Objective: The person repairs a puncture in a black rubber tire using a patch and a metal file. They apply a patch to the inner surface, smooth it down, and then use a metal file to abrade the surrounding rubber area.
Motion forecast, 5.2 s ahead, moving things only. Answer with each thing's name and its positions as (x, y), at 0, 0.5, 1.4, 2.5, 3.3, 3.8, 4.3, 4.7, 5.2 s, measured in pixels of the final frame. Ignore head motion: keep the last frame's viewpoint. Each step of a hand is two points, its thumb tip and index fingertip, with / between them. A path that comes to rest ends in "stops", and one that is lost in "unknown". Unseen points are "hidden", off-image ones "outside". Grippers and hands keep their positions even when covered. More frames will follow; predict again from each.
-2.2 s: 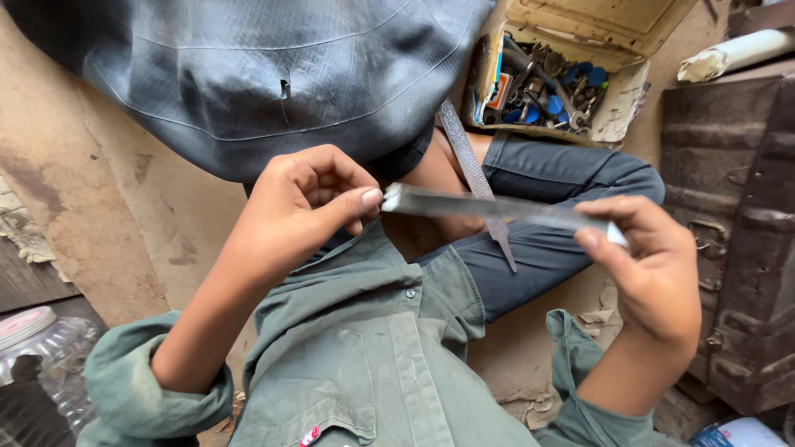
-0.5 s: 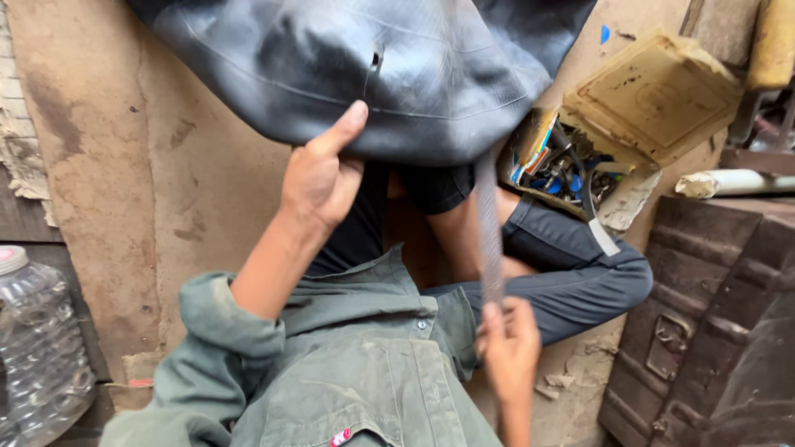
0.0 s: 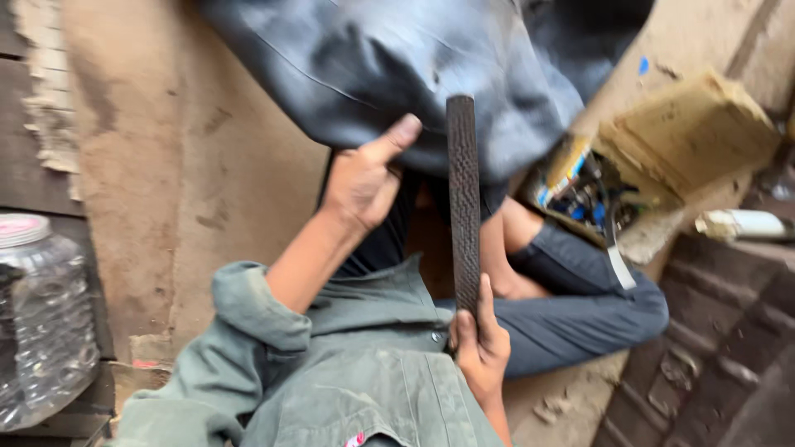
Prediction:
black rubber inner tube: (404, 56) (393, 45) outside outside outside stops
long metal file: (465, 211) (443, 95) (518, 13) (496, 10) (459, 172) (460, 140) (495, 69) outside outside
left hand: (416, 121)/(412, 94) (412, 118)/(412, 91) (421, 117)/(424, 92) (406, 101)/(410, 73) (413, 106)/(413, 78) (415, 110)/(418, 81) (416, 109)/(418, 82) (423, 116)/(424, 87) (416, 120)/(430, 99)
right hand: (462, 317)/(483, 280) (429, 207)/(454, 164) (450, 169)/(483, 128) (435, 171)/(458, 127) (432, 267)/(455, 228) (428, 247)/(455, 209) (440, 213)/(464, 172) (453, 154)/(476, 115) (433, 157)/(451, 114)

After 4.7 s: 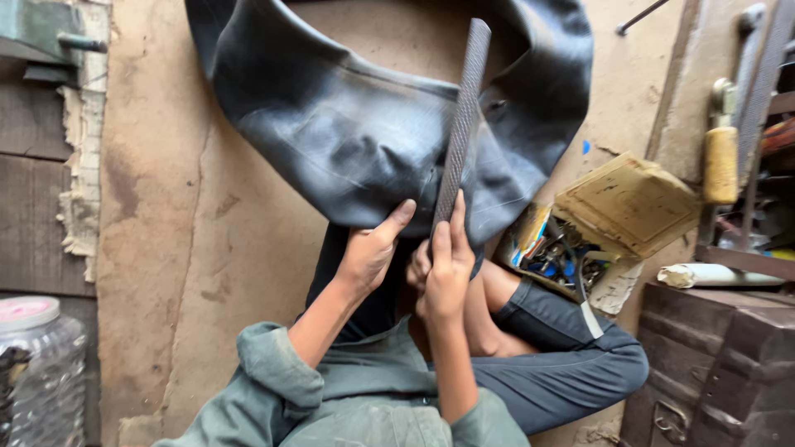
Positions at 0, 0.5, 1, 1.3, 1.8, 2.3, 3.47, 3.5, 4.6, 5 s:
black rubber inner tube: (391, 137) (390, 135) (386, 133) (382, 136) (383, 130) (374, 128) (383, 119) (385, 122) (406, 117) (411, 110)
long metal file: (462, 130) (430, 126) (423, 183) (447, 167) (457, 137) (437, 131) (437, 118) (440, 120) (420, 228) (436, 267)
left hand: (411, 208)/(410, 186) (406, 210)/(416, 194) (404, 213)/(412, 187) (402, 213)/(406, 182) (407, 217)/(412, 188) (404, 213)/(414, 192) (408, 211)/(420, 194) (408, 212)/(419, 193) (396, 206)/(409, 177) (380, 172)/(389, 148)
right hand: (439, 235)/(455, 203) (423, 239)/(434, 203) (430, 272)/(444, 233) (443, 272)/(457, 234) (439, 243)/(452, 209) (424, 231)/(441, 197) (423, 234)/(446, 196) (426, 230)/(448, 192) (428, 315)/(437, 279) (443, 351)/(452, 313)

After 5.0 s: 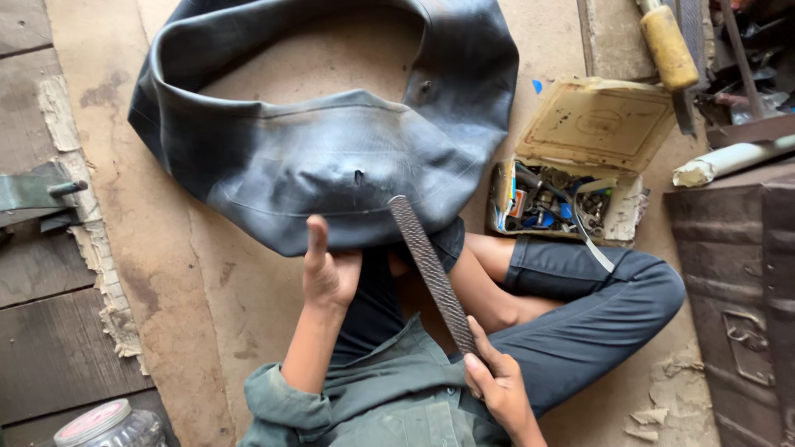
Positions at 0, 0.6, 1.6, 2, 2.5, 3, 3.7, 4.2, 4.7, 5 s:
black rubber inner tube: (335, 151) (331, 156) (350, 154) (328, 162) (328, 180) (305, 143) (332, 165) (332, 155) (340, 152) (345, 150)
long metal file: (435, 279) (362, 125) (360, 210) (361, 224) (343, 165) (413, 238) (387, 258) (364, 185) (341, 134) (408, 256)
left hand: (326, 217)/(333, 190) (341, 219)/(347, 197) (324, 222)/(354, 201) (311, 238)/(341, 214) (338, 233)/(372, 218) (321, 192)/(344, 175) (324, 228)/(334, 205) (327, 222)/(347, 204) stops
right hand: (467, 361)/(466, 319) (386, 219)/(391, 180) (401, 287)/(405, 243) (403, 315)/(407, 268) (371, 246)/(378, 198) (448, 315)/(451, 264) (412, 320)/(418, 269) (398, 275)/(403, 224) (379, 224)/(380, 184) (442, 327)/(444, 283)

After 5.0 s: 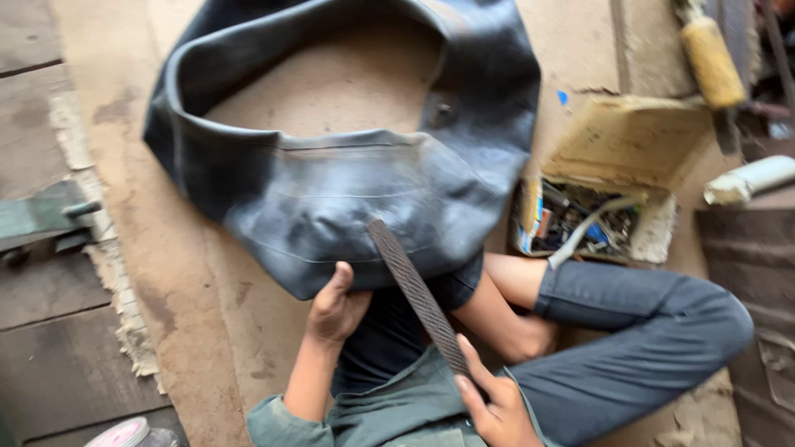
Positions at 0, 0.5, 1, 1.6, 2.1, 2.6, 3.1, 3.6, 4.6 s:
black rubber inner tube: (354, 186) (342, 186) (353, 196) (347, 191) (353, 191) (361, 189) (361, 187) (348, 188) (354, 204)
long metal file: (420, 298) (391, 265) (372, 209) (381, 204) (339, 168) (345, 217) (383, 263) (418, 290) (376, 230)
left hand: (341, 261)/(361, 237) (335, 266)/(359, 239) (338, 263)/(361, 243) (341, 261)/(366, 243) (342, 261)/(363, 239) (347, 261)/(373, 244) (342, 263)/(367, 245) (346, 260)/(364, 239) (386, 284)/(383, 250)
right hand: (455, 377)/(457, 329) (429, 349)/(432, 300) (409, 309)/(415, 263) (420, 297)/(424, 253) (394, 263)/(395, 222) (401, 303)/(401, 262) (431, 335)/(430, 294) (457, 357)/(452, 316) (434, 304)/(430, 263)

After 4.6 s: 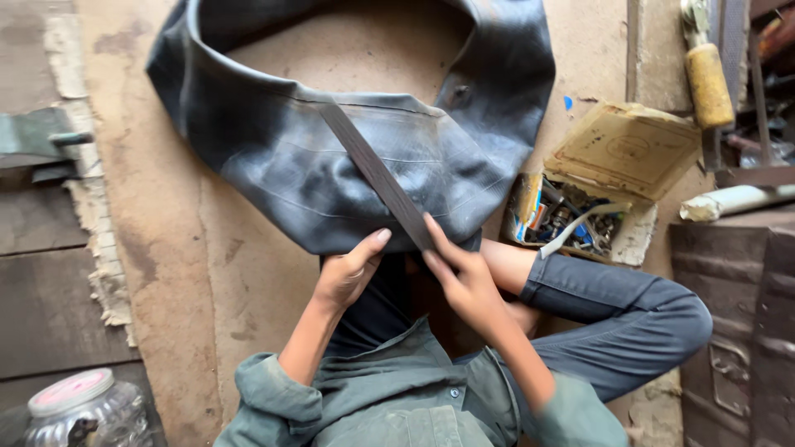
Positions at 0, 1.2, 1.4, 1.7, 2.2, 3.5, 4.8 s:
black rubber inner tube: (360, 149) (355, 152) (363, 150) (352, 144) (364, 147) (344, 148) (357, 148)
long metal file: (379, 180) (409, 233) (339, 190) (437, 264) (335, 200) (443, 241) (422, 222)
left hand: (386, 234)/(385, 200) (383, 242)/(394, 219) (384, 244)/(395, 222) (371, 239)/(387, 225) (384, 244)/(396, 228) (378, 243)/(395, 223) (388, 250)/(398, 221)
right hand: (430, 259)/(429, 219) (474, 295)/(459, 260) (424, 255)/(409, 220) (510, 305)/(491, 275) (429, 250)/(411, 218) (502, 303)/(495, 271) (495, 295)/(485, 257)

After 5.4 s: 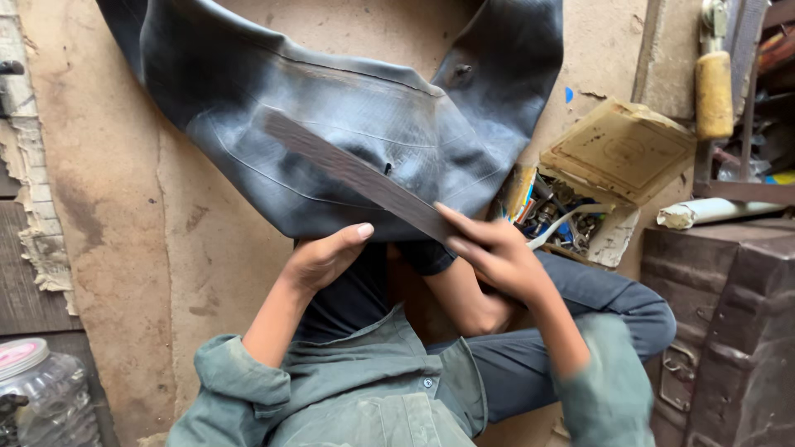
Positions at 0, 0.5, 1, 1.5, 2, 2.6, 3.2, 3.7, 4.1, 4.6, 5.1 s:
black rubber inner tube: (348, 118) (345, 134) (331, 132) (334, 140) (333, 144) (331, 139) (344, 150) (348, 144) (345, 143) (343, 139) (344, 133)
long metal file: (360, 178) (354, 151) (407, 218) (425, 223) (415, 153) (355, 117) (396, 155) (446, 165) (411, 251) (395, 172) (388, 127)
left hand: (366, 230)/(377, 194) (372, 232)/(383, 203) (364, 231)/(373, 197) (373, 231)/(384, 207) (380, 229)/(388, 204) (372, 233)/(381, 199) (357, 223)/(378, 203) (339, 207)/(364, 186) (321, 197)/(358, 177) (330, 192)/(364, 182) (330, 186)/(369, 178)
right hand: (457, 246)/(444, 210) (428, 233)/(422, 195) (445, 291)/(446, 255) (457, 304)/(457, 262) (449, 276)/(455, 227) (416, 227)/(415, 182) (425, 252)/(432, 211) (453, 274)/(460, 233) (430, 326)/(436, 290) (413, 281)/(421, 236) (415, 220)/(429, 173)

